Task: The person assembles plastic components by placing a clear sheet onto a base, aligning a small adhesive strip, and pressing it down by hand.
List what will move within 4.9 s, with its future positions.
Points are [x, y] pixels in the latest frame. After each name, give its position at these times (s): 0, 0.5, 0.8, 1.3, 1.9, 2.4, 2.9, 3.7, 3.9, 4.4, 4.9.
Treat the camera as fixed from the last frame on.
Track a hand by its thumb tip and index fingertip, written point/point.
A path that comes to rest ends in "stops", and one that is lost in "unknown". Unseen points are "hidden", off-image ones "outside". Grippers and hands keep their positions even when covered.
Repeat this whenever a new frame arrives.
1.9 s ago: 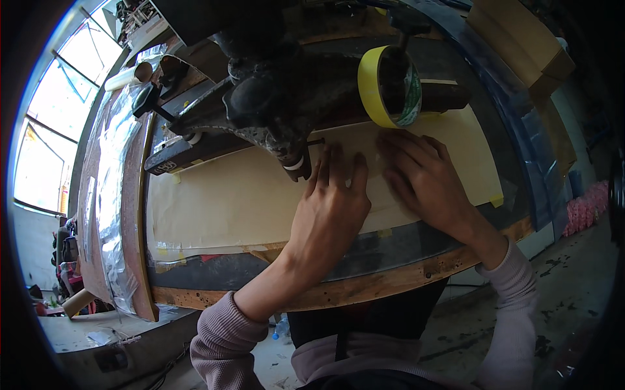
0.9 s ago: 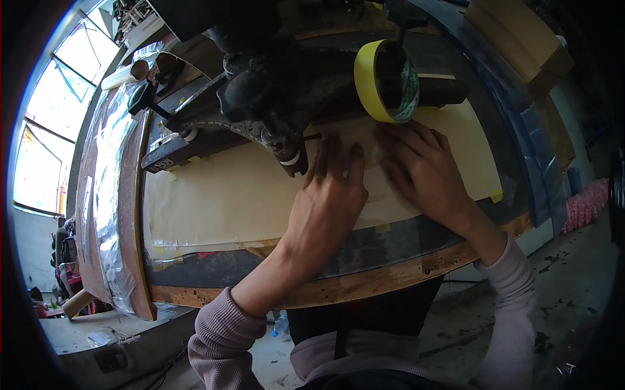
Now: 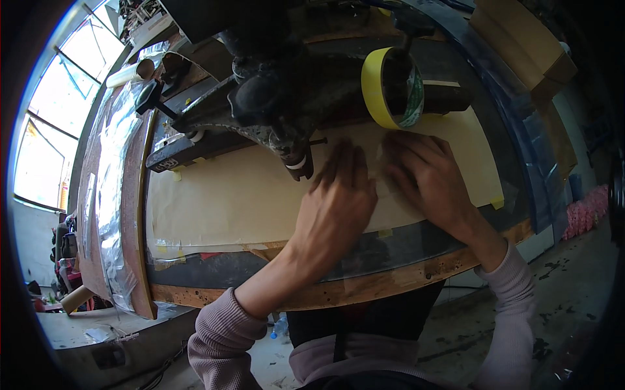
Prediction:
clear plastic strip: [387, 220] [389, 220] [388, 221] [388, 219] [387, 219] [389, 219] [388, 219] [373, 256] [368, 270] [370, 274] [371, 275]
left hand: [365, 182]/[356, 149] [366, 186]/[355, 151] [366, 185]/[354, 149] [367, 181]/[354, 145] [366, 177]/[353, 140] [367, 176]/[352, 140] [368, 175]/[352, 141] [348, 274]/[340, 248] [341, 281]/[346, 267] [347, 287]/[354, 279] [351, 295]/[354, 284]
right hand: [392, 168]/[394, 148] [392, 170]/[392, 146] [392, 168]/[392, 145] [392, 165]/[390, 141] [391, 162]/[390, 137] [391, 160]/[391, 139] [391, 160]/[390, 138] [400, 261]/[403, 244] [389, 282]/[392, 266] [385, 287]/[387, 265] [385, 289]/[386, 265]

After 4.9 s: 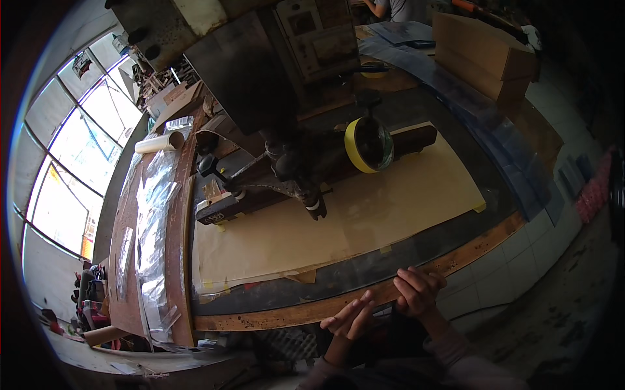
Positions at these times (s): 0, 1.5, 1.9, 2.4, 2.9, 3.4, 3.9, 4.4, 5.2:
clear plastic strip: [385, 291] [389, 296] [389, 301] [393, 305] [395, 310] [374, 306] [402, 292] [266, 362] [165, 241]
left hand: [371, 311]/[372, 301] [357, 300]/[365, 292] [354, 298]/[360, 289] [362, 304]/[368, 298] [357, 304]/[366, 294] [356, 363]/[374, 328] [372, 375]/[393, 355] outside [158, 245]/[150, 238]
right hand: [398, 298]/[395, 279] [412, 293]/[411, 294] [424, 296]/[417, 304] [432, 307]/[424, 317] [424, 339]/[420, 344] [417, 327]/[387, 304] [465, 265]/[414, 256] [251, 304]/[245, 298] [340, 356]/[324, 337]

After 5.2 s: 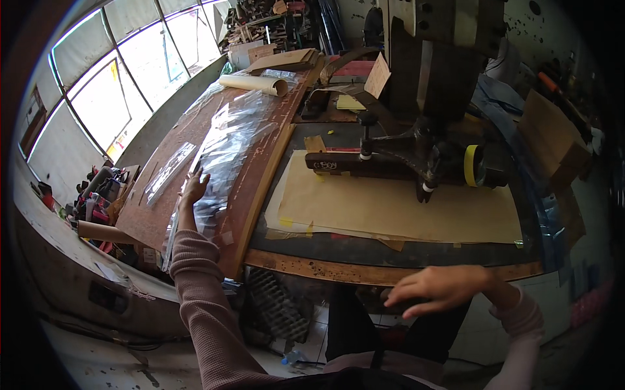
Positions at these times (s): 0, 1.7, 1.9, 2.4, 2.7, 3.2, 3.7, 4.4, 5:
clear plastic strip: hidden [528, 192] [536, 191] [550, 109] [527, 106] [552, 166] [549, 238] [391, 333] [426, 292]
left hand: [198, 175]/[191, 166] [376, 259]/[378, 251] [381, 259]/[384, 251] [382, 260]/[384, 252] [379, 261]/[381, 252] [381, 263]/[383, 252] [384, 270]/[389, 254] [382, 312]/[382, 318] [416, 300]/[396, 262]
right hand: [402, 320]/[384, 305] [560, 253]/[567, 259] [566, 238]/[568, 241] unknown

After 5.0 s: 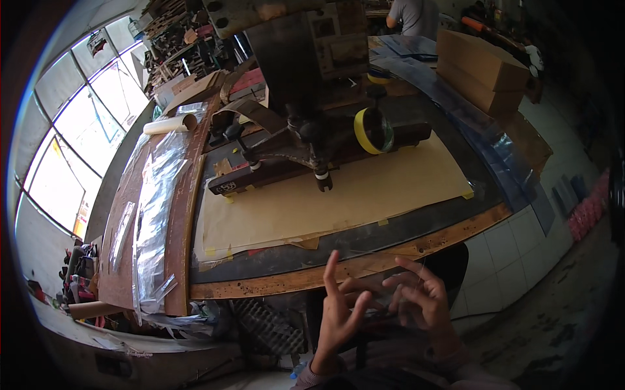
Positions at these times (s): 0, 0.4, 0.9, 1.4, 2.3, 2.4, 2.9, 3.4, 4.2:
clear plastic strip: [376, 278] [369, 266] [373, 247] [376, 243] [381, 240] stops
left hand: [366, 290]/[334, 255] [351, 254]/[332, 252] [351, 248]/[340, 227] [351, 252]/[350, 233] [350, 252]/[352, 235] [350, 252]/[353, 235] [357, 256]/[355, 233] [360, 260]/[360, 236] [359, 262]/[358, 236]
right hand: [403, 289]/[396, 260] [406, 312]/[392, 276] [409, 296]/[402, 264] [408, 270]/[408, 241] [414, 263]/[415, 236] [415, 263]/[415, 236] [413, 260]/[409, 234] [416, 263]/[409, 234] [410, 244]/[405, 227]

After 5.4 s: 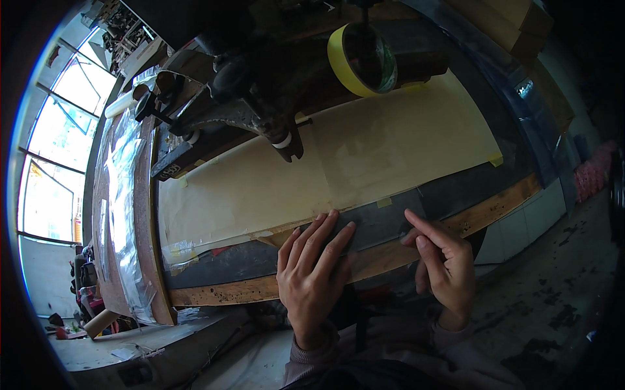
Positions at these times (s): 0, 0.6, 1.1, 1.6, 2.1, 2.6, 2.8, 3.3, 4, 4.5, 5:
clear plastic strip: [376, 224] [375, 223] [375, 222] [373, 219] [371, 215] [372, 212] [372, 212] [371, 212] [372, 214] [373, 219] [373, 223]

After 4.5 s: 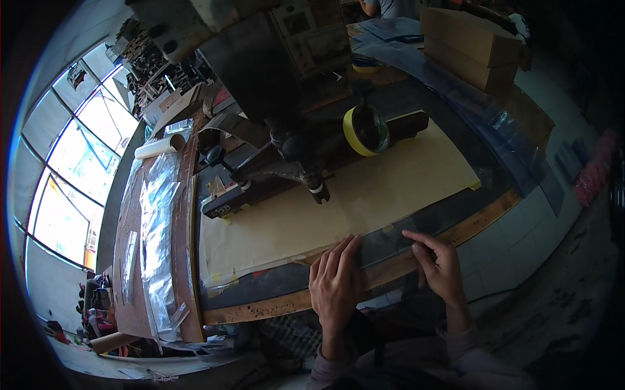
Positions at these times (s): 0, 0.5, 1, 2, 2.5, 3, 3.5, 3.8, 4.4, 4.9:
clear plastic strip: [381, 244] [380, 244] [394, 281] [383, 253] [387, 256] [390, 254] [391, 250] [387, 230] [383, 222] [384, 223]
left hand: [350, 262]/[354, 238] [354, 255]/[346, 230] [376, 270]/[375, 259] [387, 278]/[376, 267] [388, 281]/[372, 262] unknown
right hand: [413, 246]/[403, 235] [409, 245]/[399, 233] [434, 303]/[428, 283] [399, 226]/[396, 227] [416, 244]/[404, 238] [418, 248]/[407, 236] [415, 239]/[406, 223] [398, 203]/[393, 186] [388, 182]/[383, 165] [387, 183]/[383, 166]

